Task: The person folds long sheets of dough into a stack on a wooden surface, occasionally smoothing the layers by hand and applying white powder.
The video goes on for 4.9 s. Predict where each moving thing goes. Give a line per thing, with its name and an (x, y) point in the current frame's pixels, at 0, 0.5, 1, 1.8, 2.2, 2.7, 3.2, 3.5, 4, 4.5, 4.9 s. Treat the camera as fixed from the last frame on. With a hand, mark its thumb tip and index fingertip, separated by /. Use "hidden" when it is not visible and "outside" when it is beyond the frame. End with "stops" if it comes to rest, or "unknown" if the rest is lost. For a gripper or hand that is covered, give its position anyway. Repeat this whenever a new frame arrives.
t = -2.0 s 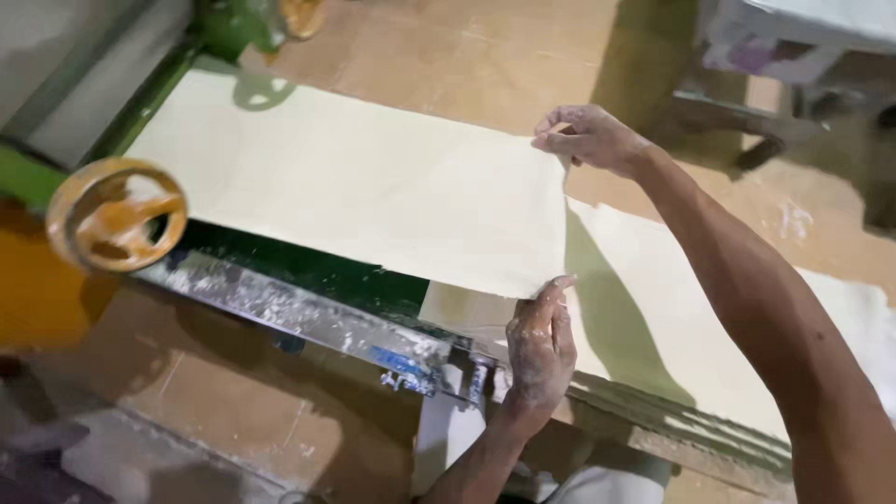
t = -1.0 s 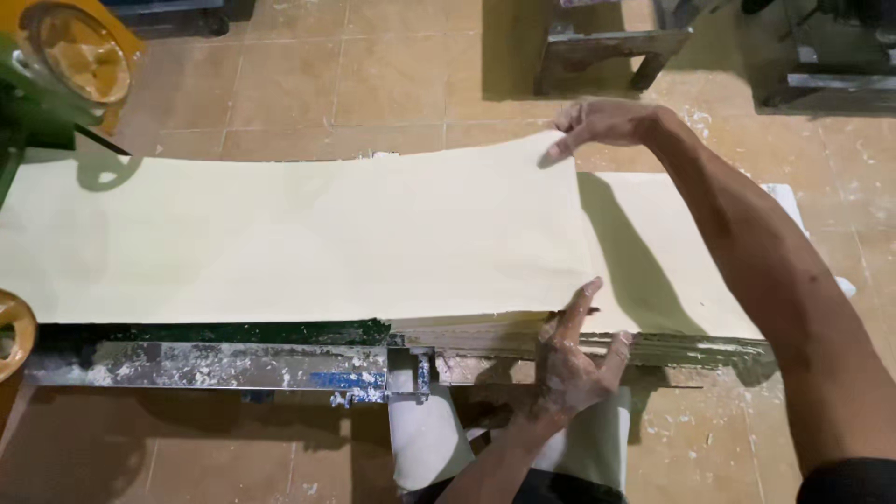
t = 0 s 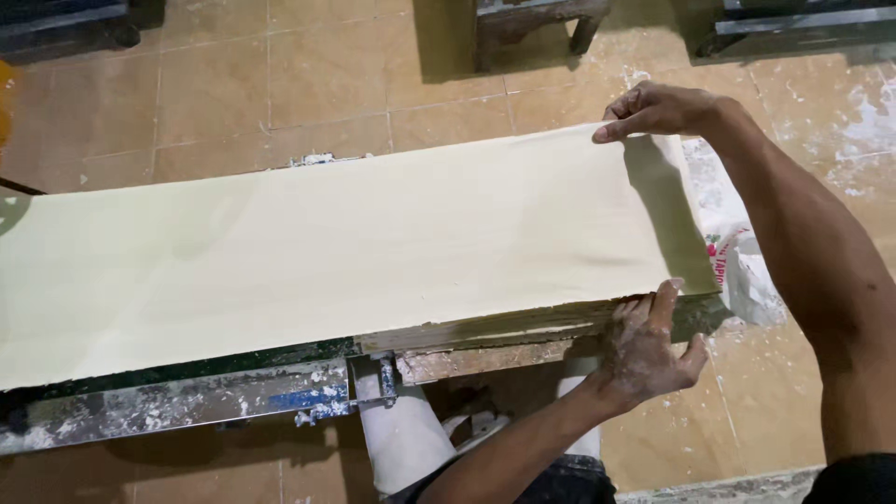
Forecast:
long pale dough sheet: (364, 249) (395, 242) (400, 256) (388, 249) (388, 249) (388, 249) (388, 249) (388, 249) (388, 249) (388, 249) (229, 321)
left hand: (700, 345)/(682, 292) (743, 349)/(714, 296) (749, 359)/(712, 340) (702, 364)/(688, 305) (468, 336)/(440, 262) (411, 227)/(387, 202) (449, 215)/(437, 190) (403, 217)/(375, 191) (290, 320)/(266, 298) (81, 407)/(98, 408) (154, 374)/(144, 376)
right hand: (600, 148)/(640, 139) (644, 140)/(689, 133) (640, 147)/(648, 130) (751, 275)/(738, 282) (759, 280)/(752, 261) (489, 235)/(517, 188) (457, 264)/(458, 235) (623, 173)/(663, 147) (256, 297)/(257, 259) (73, 278)/(69, 260) (81, 260)/(79, 245)

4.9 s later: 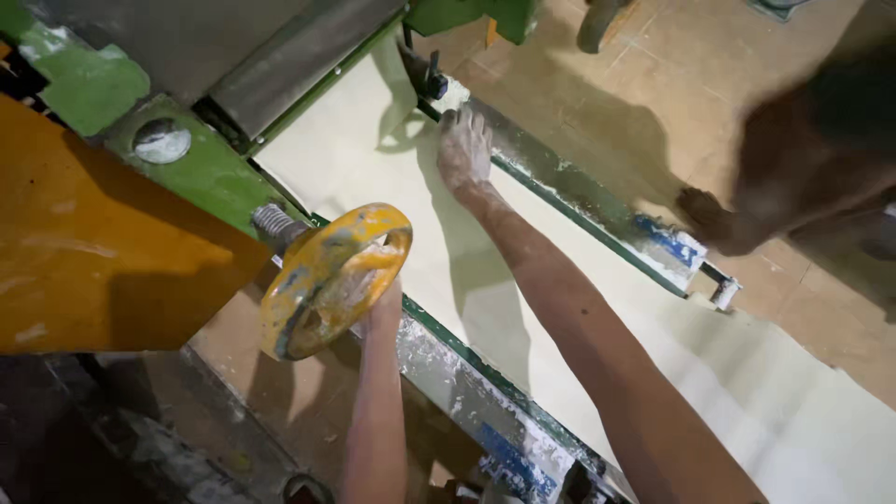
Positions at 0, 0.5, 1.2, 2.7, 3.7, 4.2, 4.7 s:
long pale dough sheet: (490, 301) (494, 306) (521, 300) (574, 285) (603, 332) (594, 327) (581, 308)
left hand: (381, 269)/(371, 262) (395, 247)/(387, 244) (427, 273)/(428, 250) outside outside outside outside
right hand: (436, 144)/(447, 133) (455, 151)/(454, 155) (483, 148)/(480, 142) outside outside outside outside

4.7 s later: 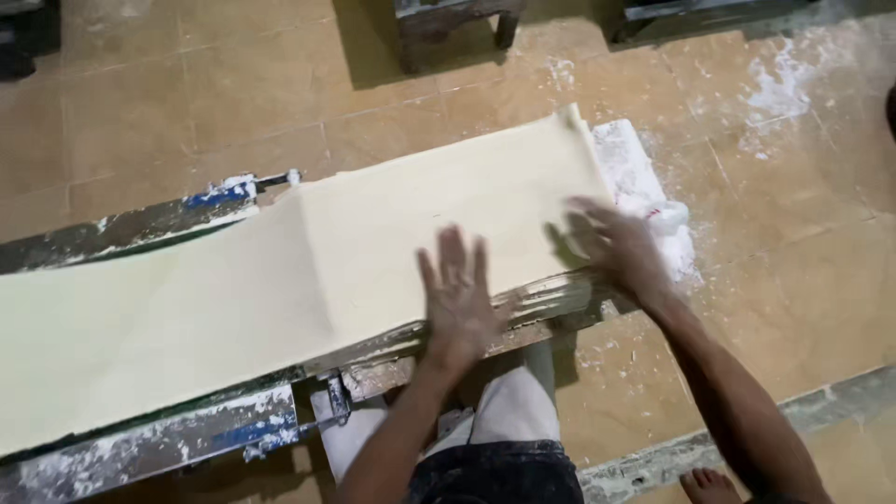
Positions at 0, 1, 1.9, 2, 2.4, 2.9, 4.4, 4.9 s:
long pale dough sheet: (329, 266) (329, 266) (329, 266) (329, 266) (329, 266) (329, 266) (100, 299) (137, 296)
left hand: (531, 296)/(483, 249) (359, 278)/(331, 240) (446, 252)/(434, 213) (443, 266)/(442, 223) (278, 285)/(263, 257) (11, 430)/outside (364, 296)/(366, 275) (413, 303)/(409, 281)
right hand: (581, 241)/(581, 208) (483, 215)/(506, 180) (458, 246)/(462, 208) (485, 220)/(493, 184) (290, 279)/(294, 233) outside (283, 157)/(285, 153) (345, 148)/(379, 131)

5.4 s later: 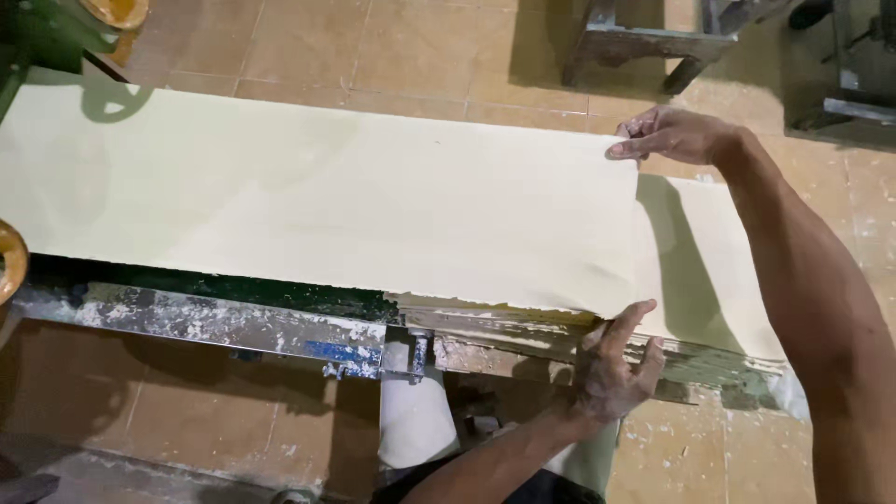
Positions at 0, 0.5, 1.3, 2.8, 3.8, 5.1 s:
long pale dough sheet: (364, 203) (392, 215) (444, 237) (434, 235) stops
white plastic flour bag: (792, 392) (792, 392) (792, 392) (884, 356) outside (820, 310)
left hand: (659, 348)/(656, 311) (727, 385)/(723, 357) (791, 431)/(774, 408) (854, 376)/(816, 319) outside (538, 262)/(523, 237)
right hand: (615, 161)/(647, 169) (657, 180)/(699, 185) (731, 194)/(738, 201) (847, 380)/(883, 358) (771, 203)/(779, 219) (641, 253)/(661, 244)

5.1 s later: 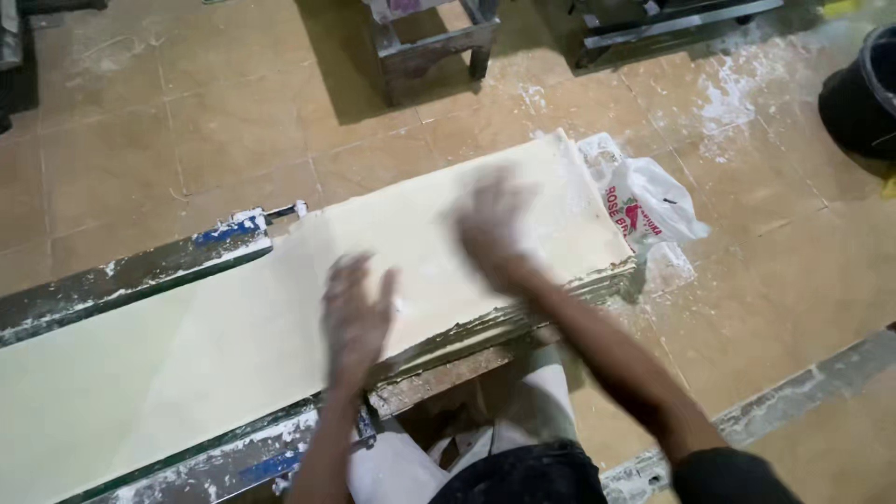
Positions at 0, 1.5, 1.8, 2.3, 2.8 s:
long pale dough sheet: (301, 315) (301, 315) (283, 314) (250, 364) (226, 325)
left hand: (401, 279)/(380, 263) (116, 470)/outside (78, 483)/(62, 502) (88, 468)/(57, 502) (219, 397)/(196, 410)
right hand: (486, 225)/(498, 210) (57, 384)/(37, 354) (33, 347)/(47, 336) (32, 344)/(41, 336) (175, 261)/(190, 265)

